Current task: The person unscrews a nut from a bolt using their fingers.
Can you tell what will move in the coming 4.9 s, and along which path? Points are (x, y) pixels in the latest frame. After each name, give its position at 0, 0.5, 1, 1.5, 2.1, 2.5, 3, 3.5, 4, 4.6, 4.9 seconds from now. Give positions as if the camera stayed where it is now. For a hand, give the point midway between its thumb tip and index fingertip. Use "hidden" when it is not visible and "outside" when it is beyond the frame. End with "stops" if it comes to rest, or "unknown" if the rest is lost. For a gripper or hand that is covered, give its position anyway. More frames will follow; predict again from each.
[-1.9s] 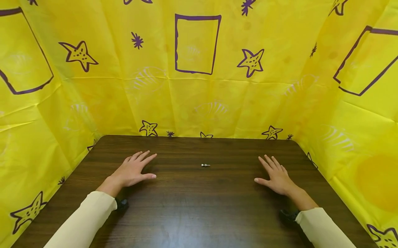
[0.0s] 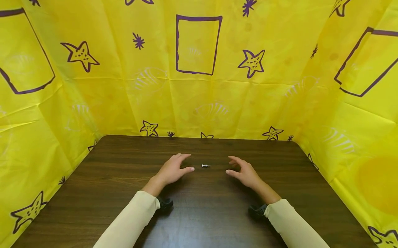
small metal bolt with nut: (206, 166) (206, 166) (206, 166) (206, 165) (206, 166) (206, 166) (207, 162) (208, 156) (208, 153) (207, 155) (207, 156)
left hand: (190, 163) (197, 162) (202, 168) (202, 168) (202, 168) (202, 167) (203, 162) (204, 157) stops
right hand: (225, 165) (218, 165) (211, 165) (207, 167) (206, 167) (206, 168) (208, 164) (208, 158) stops

